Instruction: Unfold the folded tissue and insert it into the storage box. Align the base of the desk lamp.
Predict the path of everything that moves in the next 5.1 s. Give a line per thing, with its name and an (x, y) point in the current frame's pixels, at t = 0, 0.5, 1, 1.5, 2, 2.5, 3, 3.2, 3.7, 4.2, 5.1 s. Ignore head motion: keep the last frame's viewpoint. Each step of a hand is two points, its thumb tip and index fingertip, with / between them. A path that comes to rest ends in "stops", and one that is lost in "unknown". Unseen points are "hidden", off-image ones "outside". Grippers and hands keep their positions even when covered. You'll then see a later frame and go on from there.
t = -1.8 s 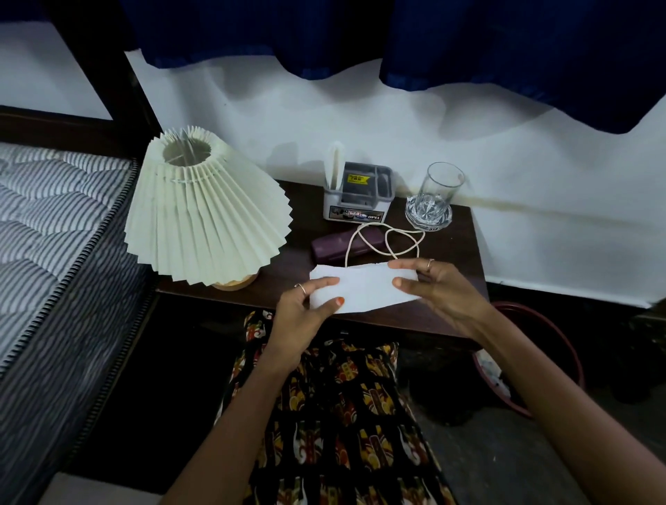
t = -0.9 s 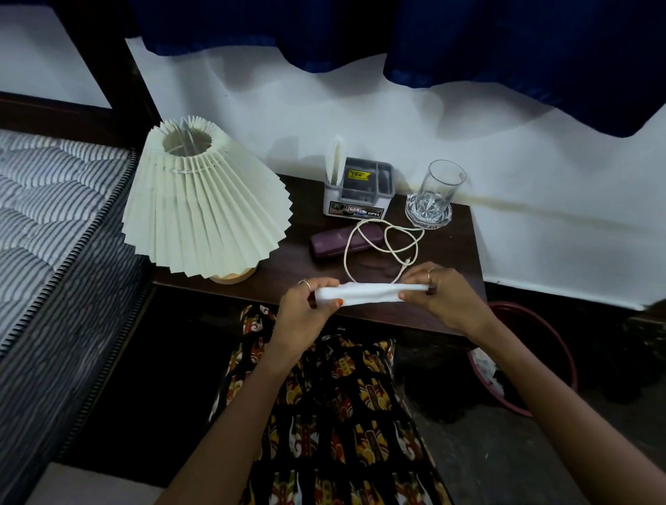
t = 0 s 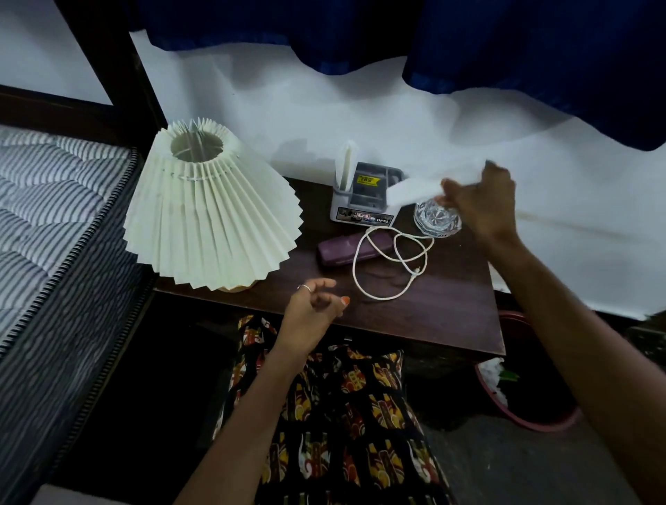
white folded tissue: (429, 187) (418, 163) (422, 164) (415, 156) (407, 152) (425, 155) (403, 161) (401, 166) stops
desk lamp with pleated shade: (211, 211) (211, 211) (211, 211) (211, 211) (211, 211) (211, 211) (211, 211) (211, 211) (211, 211) (219, 211) (245, 157)
left hand: (346, 297)/(338, 283) (346, 293)/(338, 281) (345, 290)/(337, 278) (345, 290)/(337, 278) (344, 290)/(336, 276) (345, 288)/(338, 275) (346, 289)/(337, 275) (342, 290)/(336, 277) (225, 314)/(213, 307) (229, 295)/(205, 268) (249, 239)/(237, 239)
right hand: (450, 181)/(452, 186) (428, 162)/(430, 162) (434, 166)/(439, 161) (424, 161)/(428, 153) (406, 156)/(411, 155) (403, 174)/(412, 176) (391, 174)/(401, 184) (391, 181)/(410, 182) (316, 284)/(317, 275) (256, 298)/(270, 281) (273, 239)/(273, 240)

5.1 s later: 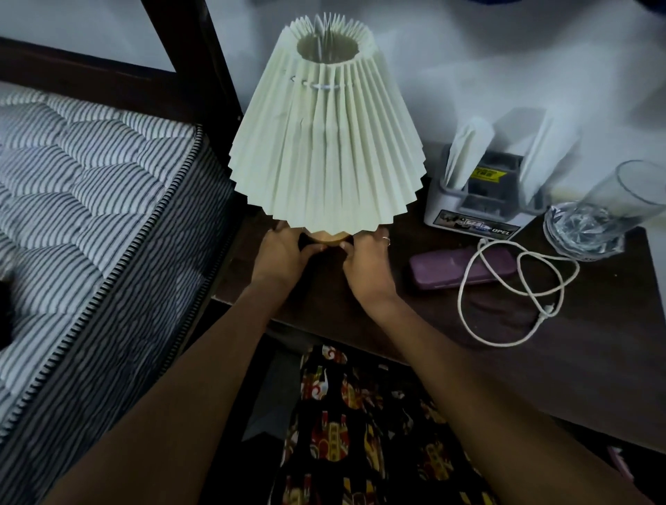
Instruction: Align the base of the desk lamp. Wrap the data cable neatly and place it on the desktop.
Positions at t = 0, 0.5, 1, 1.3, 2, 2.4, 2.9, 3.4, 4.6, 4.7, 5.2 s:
desk lamp with pleated shade: (328, 141) (334, 114) (336, 108) (338, 114) stops
white data cable: (515, 289) (515, 289) (515, 289) (515, 289) (515, 289) (514, 289) (620, 307) hidden hidden hidden hidden
left hand: (322, 244)/(307, 240) (329, 221)/(308, 216) (330, 217)/(312, 202) (340, 251)/(308, 210) (419, 308)/(415, 258) (428, 299)/(419, 254) (447, 317)/(415, 251) (543, 356)/(511, 245) unknown
right hand: (351, 245)/(350, 246) (358, 222)/(353, 218) (357, 223)/(354, 203) (355, 250)/(362, 203) (478, 300)/(493, 269) (528, 307)/(528, 271) outside unknown

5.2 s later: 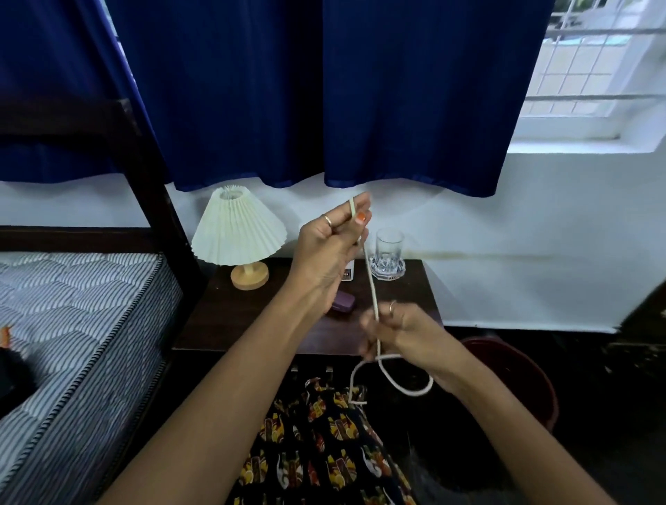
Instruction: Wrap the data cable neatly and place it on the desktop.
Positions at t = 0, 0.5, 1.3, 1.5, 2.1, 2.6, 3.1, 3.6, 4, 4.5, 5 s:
white data cable: (376, 312) (394, 318) (424, 324) (458, 329) (404, 319) (366, 296) (343, 295) (362, 292) (359, 293) (369, 310) (351, 296)
left hand: (364, 219)/(368, 199) (340, 278)/(341, 285) (364, 287)/(349, 304) (346, 289)/(335, 303) (381, 270)/(367, 302) (366, 254)/(386, 282) (339, 244)/(352, 226) (350, 296)/(365, 289) (352, 290)/(385, 292) (364, 288)/(390, 284) (349, 274)/(363, 257)
right hand: (361, 321)/(359, 332) (381, 293)/(370, 301) (419, 288)/(438, 316) (451, 291)/(481, 309) (415, 301)/(405, 300) (373, 271)/(357, 273) (359, 369)/(341, 358) (391, 287)/(384, 280) (386, 265)/(380, 260) (370, 307)/(354, 317) (363, 366)/(353, 369)

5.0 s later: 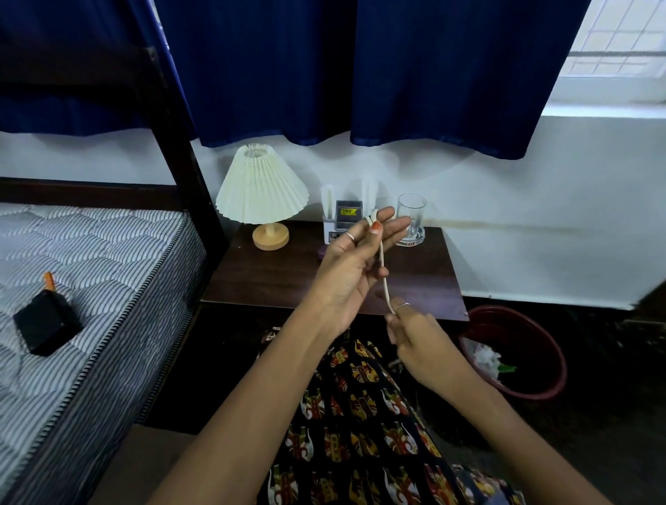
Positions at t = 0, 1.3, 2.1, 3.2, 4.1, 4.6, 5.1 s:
white data cable: (381, 250) (402, 250) (391, 260) (354, 251) (378, 257) (365, 269) (352, 280)
left hand: (383, 226)/(397, 211) (390, 227)/(426, 233) (389, 256)/(392, 278) (369, 256)/(368, 265) (367, 238)/(395, 241) (353, 251)/(379, 251) (335, 268)/(359, 268)
right hand: (388, 317)/(379, 320) (409, 261)/(387, 269) (397, 262)/(403, 259) (377, 317)/(368, 318) (391, 254)/(373, 245) (367, 305)/(353, 295) (364, 304)/(352, 295)

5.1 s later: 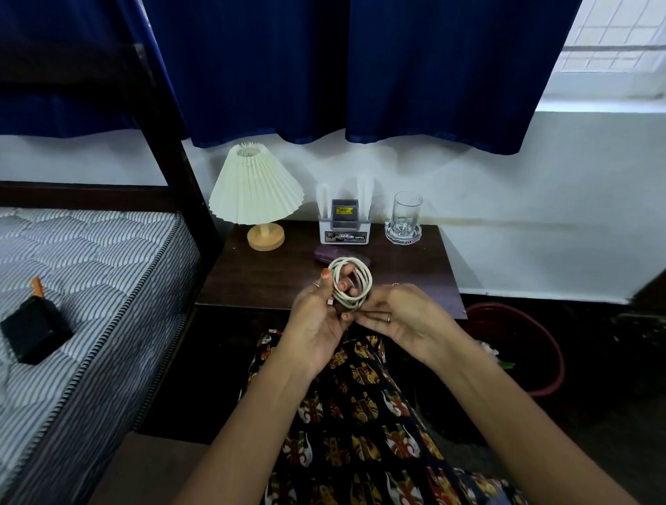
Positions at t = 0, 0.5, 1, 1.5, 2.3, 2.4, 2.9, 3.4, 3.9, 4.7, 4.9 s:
white data cable: (350, 281) (339, 300) (325, 298) (329, 290) (356, 283) (357, 282) (362, 284) (381, 283) (411, 268) (416, 259) (417, 258)
left hand: (332, 269)/(356, 269) (323, 286)/(343, 294) (315, 290)/(319, 298) (323, 283)/(330, 289) (346, 274)/(350, 278) (347, 273)/(350, 279) (352, 280)/(361, 282) (367, 273)/(383, 288) (395, 268)/(396, 261) (410, 258)/(398, 255) (412, 258)/(396, 254)
right hand: (361, 305)/(350, 297) (336, 297)/(327, 309) (327, 298)/(322, 304) (334, 294)/(327, 291) (360, 286)/(355, 286) (361, 284)/(355, 282) (364, 286)/(358, 283) (385, 293)/(374, 287) (422, 266)/(423, 267) (426, 252)/(425, 256) (423, 250)/(424, 256)

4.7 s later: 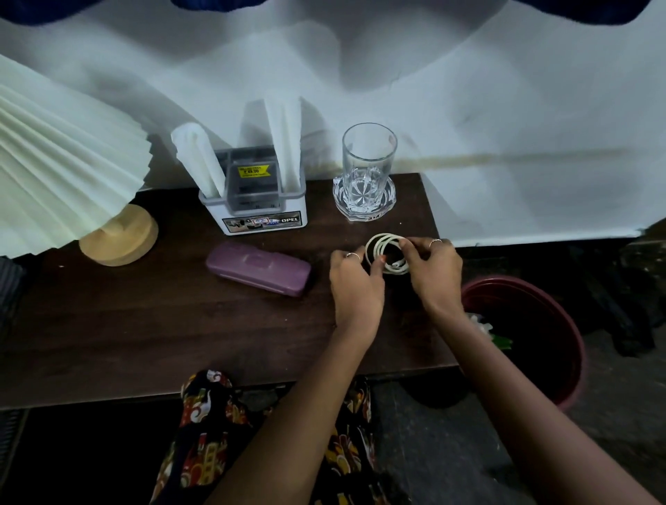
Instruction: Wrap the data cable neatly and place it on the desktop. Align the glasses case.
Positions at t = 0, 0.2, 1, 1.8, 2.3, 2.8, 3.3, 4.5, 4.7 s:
purple glasses case: (258, 269) (258, 269) (258, 269) (260, 263) (255, 260) (246, 261) stops
left hand: (379, 253)/(357, 243) (382, 256)/(354, 243) (205, 297)/(195, 260) (219, 271)/(209, 248) (209, 258)/(191, 260) (277, 252)/(274, 252) (396, 233)/(370, 237) (375, 237)/(379, 242) (371, 237)/(380, 244)
right hand: (405, 237)/(403, 240) (400, 236)/(401, 240) (314, 290)/(311, 252) (295, 268)/(298, 256) (292, 245)/(297, 254) (386, 230)/(417, 221) (398, 240)/(416, 238) (407, 245)/(404, 239) (402, 248)/(399, 236)

